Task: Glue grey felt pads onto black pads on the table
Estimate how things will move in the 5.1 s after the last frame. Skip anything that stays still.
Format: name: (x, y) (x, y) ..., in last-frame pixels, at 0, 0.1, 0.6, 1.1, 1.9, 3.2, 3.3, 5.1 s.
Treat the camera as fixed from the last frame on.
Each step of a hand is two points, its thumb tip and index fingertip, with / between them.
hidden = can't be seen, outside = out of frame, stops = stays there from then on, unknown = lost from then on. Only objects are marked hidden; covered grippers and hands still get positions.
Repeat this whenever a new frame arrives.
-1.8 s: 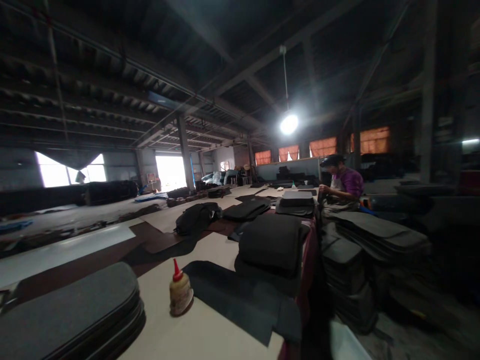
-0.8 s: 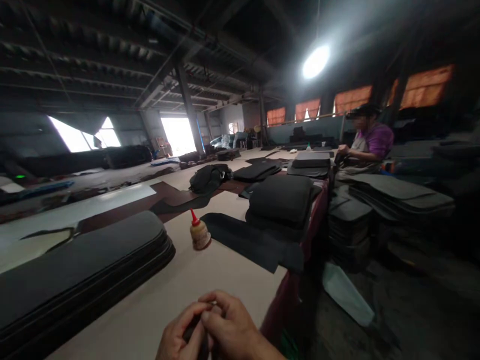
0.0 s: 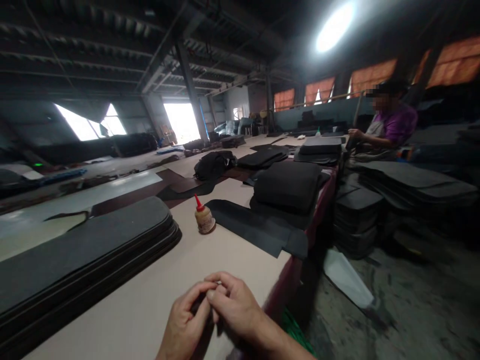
black rounded rectangular pad: (288, 180) (288, 180) (288, 180) (287, 178) (280, 186) (168, 358) outside outside
left hand: (214, 294)/(218, 288) (215, 294)/(219, 288) (214, 295)/(219, 289) (220, 295)/(224, 302) (221, 293)/(224, 297) outside outside outside
right hand: (208, 297)/(201, 287) (207, 296)/(202, 286) (204, 298)/(201, 291) (276, 191)/(275, 187) (267, 206)/(265, 211) (176, 249)/(174, 236) (177, 271)/(179, 251) (223, 275)/(222, 263)

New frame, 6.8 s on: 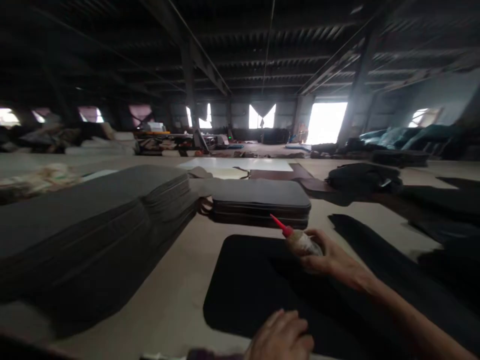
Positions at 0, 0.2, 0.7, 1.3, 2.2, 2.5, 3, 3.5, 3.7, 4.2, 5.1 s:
glue bottle with red nozzle: (301, 243) (280, 261) (248, 292) (235, 273) (258, 227) (298, 229) (362, 239) (416, 285) (467, 332) outside (256, 295)
left hand: (309, 357)/(312, 345) outside/(320, 346) outside/(321, 343) outside/(318, 351) outside/(314, 347) outside/(315, 345) outside/(314, 345) outside/(317, 348) outside/(318, 348) outside/(318, 349) (240, 355)/(247, 348)
right hand: (305, 258)/(303, 238) (286, 267)/(287, 251) (254, 286)/(256, 276) (240, 266)/(242, 263) (260, 222)/(261, 220) (302, 222)/(302, 221) (366, 235)/(368, 234) (421, 279)/(424, 278) (472, 328)/(476, 328) outside/(470, 356) (263, 290)/(261, 279)

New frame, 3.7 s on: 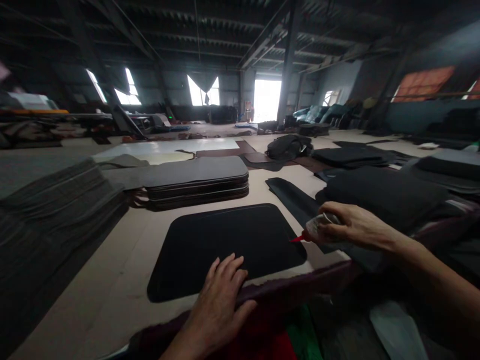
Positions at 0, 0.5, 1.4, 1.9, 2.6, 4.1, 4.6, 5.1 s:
glue bottle with red nozzle: (319, 228) (320, 250) (191, 261) (185, 227) (194, 211) (262, 186) stops
long black fabric strip: (301, 206) (301, 206) (301, 206) (301, 206) (301, 206) (301, 206) (325, 217) (323, 216)
left hand: (249, 300)/(249, 278) (250, 302)/(249, 278) (184, 315)/(189, 307) (183, 312)/(189, 310) unknown
right hand: (322, 225)/(325, 224) (323, 247)/(320, 240) (197, 255)/(196, 248) (190, 223)/(189, 217) (196, 208)/(198, 204) (275, 194)/(276, 188) (277, 195)/(284, 192) (278, 191)/(283, 190)

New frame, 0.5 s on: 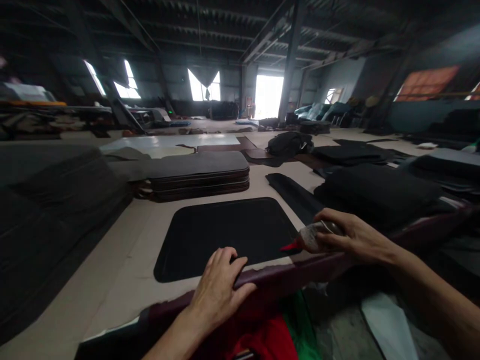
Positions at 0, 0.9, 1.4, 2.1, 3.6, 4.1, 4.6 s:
glue bottle with red nozzle: (316, 237) (195, 245) (189, 216) (197, 201) (262, 180) stops
long black fabric strip: (300, 200) (300, 200) (300, 200) (300, 200) (300, 200) (322, 209) (320, 208)
left hand: (250, 285)/(249, 263) (188, 294)/(194, 286) (188, 291)/(193, 289) unknown
right hand: (319, 234)/(316, 229) (201, 240)/(199, 233) (194, 212)/(192, 207) (199, 198)/(201, 195) (275, 189)/(276, 182) (277, 189)/(283, 186) (278, 186)/(282, 185)

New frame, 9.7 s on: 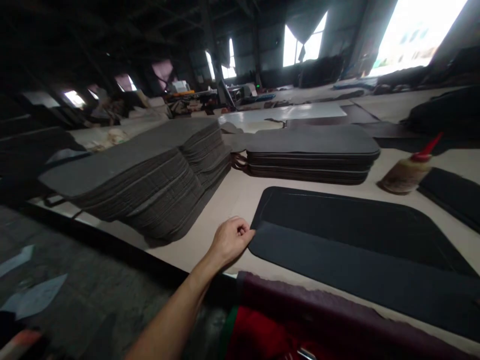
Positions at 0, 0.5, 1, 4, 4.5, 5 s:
glue bottle with red nozzle: (403, 175) (403, 175) (403, 175) (357, 225) (296, 234) (279, 230)
long black fabric strip: (353, 270) (350, 271) (344, 263) (331, 264) stops
left hand: (251, 232)/(248, 238) (249, 233)/(249, 225) (307, 267)/(309, 250) (249, 250)/(252, 251) (260, 255)/(257, 226) (260, 255)/(257, 226)

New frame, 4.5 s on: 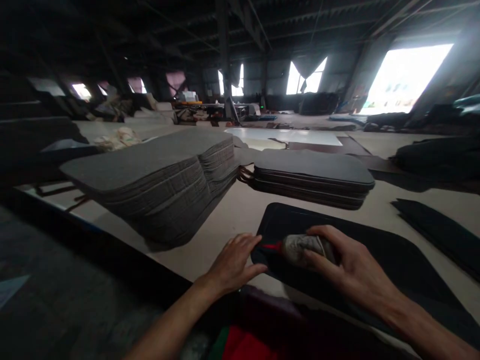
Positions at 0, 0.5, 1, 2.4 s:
glue bottle with red nozzle: (304, 250) (287, 245) (289, 242) (467, 298)
right hand: (307, 250)/(306, 239) (291, 242)/(289, 237) (293, 240)/(290, 236) (462, 285)/(454, 281)

